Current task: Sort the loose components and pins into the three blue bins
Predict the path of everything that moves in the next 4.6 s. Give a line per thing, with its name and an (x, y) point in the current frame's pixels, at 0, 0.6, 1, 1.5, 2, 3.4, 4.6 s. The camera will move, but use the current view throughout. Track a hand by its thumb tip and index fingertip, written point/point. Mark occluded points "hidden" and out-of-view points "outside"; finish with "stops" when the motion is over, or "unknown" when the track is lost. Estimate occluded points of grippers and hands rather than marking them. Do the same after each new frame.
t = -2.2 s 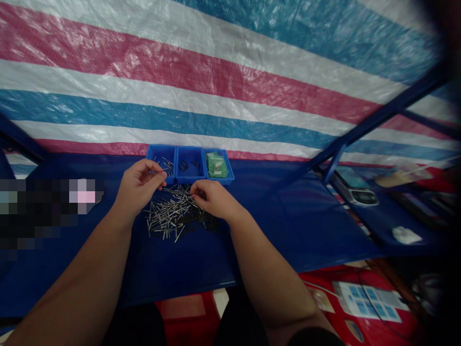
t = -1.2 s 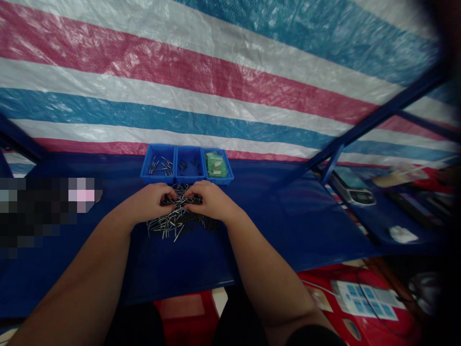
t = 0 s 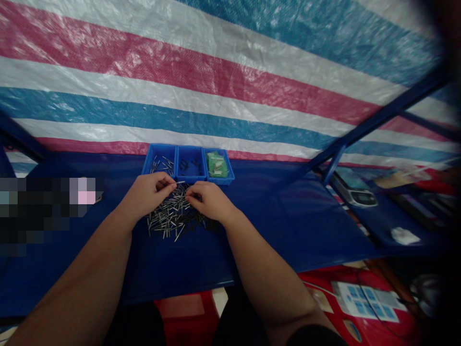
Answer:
silver metal pin: (177, 184) (164, 171) hidden hidden hidden hidden hidden
silver metal pin: hidden hidden hidden (185, 190) (165, 169) hidden hidden
left hand: (176, 186)/(175, 187) (163, 169)/(156, 162) (164, 170)/(157, 156) (183, 193)/(184, 191) (166, 171)/(160, 166) (170, 175)/(167, 172) (186, 202)/(189, 201)
right hand: (189, 198)/(187, 199) (190, 197)/(186, 197) (191, 197)/(187, 197) (191, 189)/(190, 190) (190, 199)/(188, 192) (196, 192)/(195, 193) (201, 185)/(202, 183)

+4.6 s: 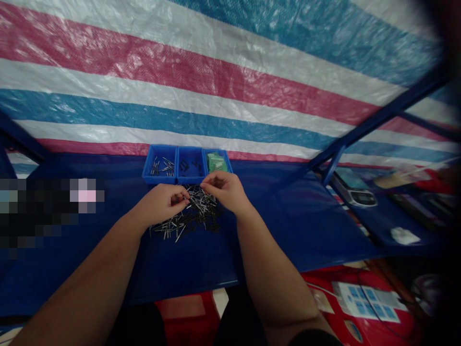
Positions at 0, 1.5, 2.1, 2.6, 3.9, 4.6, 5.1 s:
pile of silver pins and black components: (183, 213) (180, 208) (177, 209) (177, 209) (172, 214) (169, 220) (169, 220)
left hand: (186, 203)/(189, 201) (214, 222)/(217, 219) (203, 217)/(212, 204) (204, 217)/(212, 197) (212, 215)/(217, 191) (203, 205)/(206, 207) (196, 191)/(197, 191)
right hand: (201, 185)/(202, 184) (226, 203)/(219, 193) (223, 205)/(214, 192) (217, 208)/(207, 196) (221, 197)/(214, 189) (201, 182)/(201, 175) (199, 190)/(196, 188)

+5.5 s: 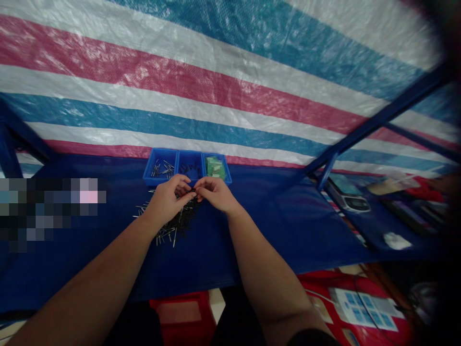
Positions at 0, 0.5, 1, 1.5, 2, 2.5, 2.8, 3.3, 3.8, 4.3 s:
small black component: hidden hidden hidden hidden hidden hidden hidden hidden (192, 188) (197, 179)
left hand: (193, 194)/(191, 183) (182, 197)/(184, 195) (192, 197)/(194, 196) (197, 204)/(199, 203) (197, 201)/(197, 198) (192, 195)/(196, 193) (190, 194)/(192, 189) (186, 193)/(187, 187) (190, 192)/(191, 186) (184, 188)/(185, 182)
right hand: (195, 190)/(195, 188) (201, 191)/(199, 187) (206, 203)/(201, 201) (205, 203)/(201, 202) (207, 198)/(204, 199) (200, 197)/(198, 196) (200, 192)/(199, 192) (196, 186)/(196, 171) (193, 191)/(192, 190) (197, 184)/(196, 175)

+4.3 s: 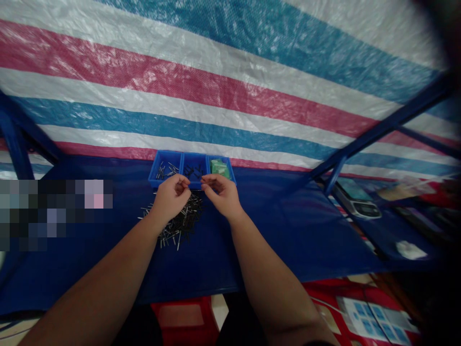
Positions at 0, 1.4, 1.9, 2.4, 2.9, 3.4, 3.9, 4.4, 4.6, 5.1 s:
small black component: hidden hidden hidden hidden hidden (199, 193) (196, 187) (205, 183) hidden hidden
right hand: (201, 187)/(200, 178) (202, 207)/(196, 204) (204, 205)/(201, 206) (204, 205)/(200, 206) (205, 205)/(201, 205) (202, 196)/(200, 197) (199, 191)/(195, 187) (207, 183)/(202, 183) (205, 184)/(204, 171) (209, 204)/(208, 200)

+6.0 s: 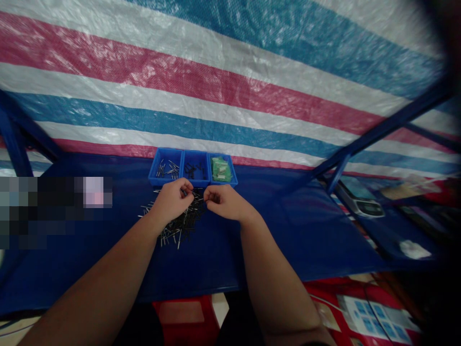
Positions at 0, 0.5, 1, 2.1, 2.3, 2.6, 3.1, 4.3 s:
left hand: (190, 195)/(192, 190) (189, 194)/(192, 189) (189, 194)/(192, 190) (190, 195)/(192, 191) (190, 195)/(192, 191) (193, 194)/(196, 189) (196, 188)/(195, 189) (199, 197)/(191, 201)
right hand: (210, 203)/(206, 204) (207, 194)/(205, 194) (202, 188)/(204, 163) (203, 202)/(201, 203) (203, 200)/(201, 202) (204, 190)/(201, 190) (205, 185)/(203, 183) (209, 202)/(205, 201)

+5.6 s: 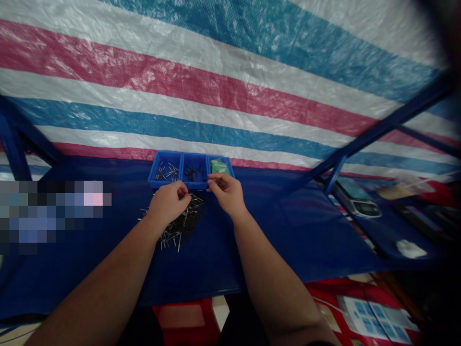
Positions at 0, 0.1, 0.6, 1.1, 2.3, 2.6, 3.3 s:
left hand: (187, 196)/(187, 195) (185, 195)/(185, 194) (186, 201)/(190, 198) (188, 201)/(190, 200) (188, 198)/(190, 197) (183, 181)/(183, 178) (182, 183)/(184, 179)
right hand: (207, 182)/(206, 175) (205, 185)/(207, 171) (207, 205)/(204, 202) (207, 207)/(203, 205) stops

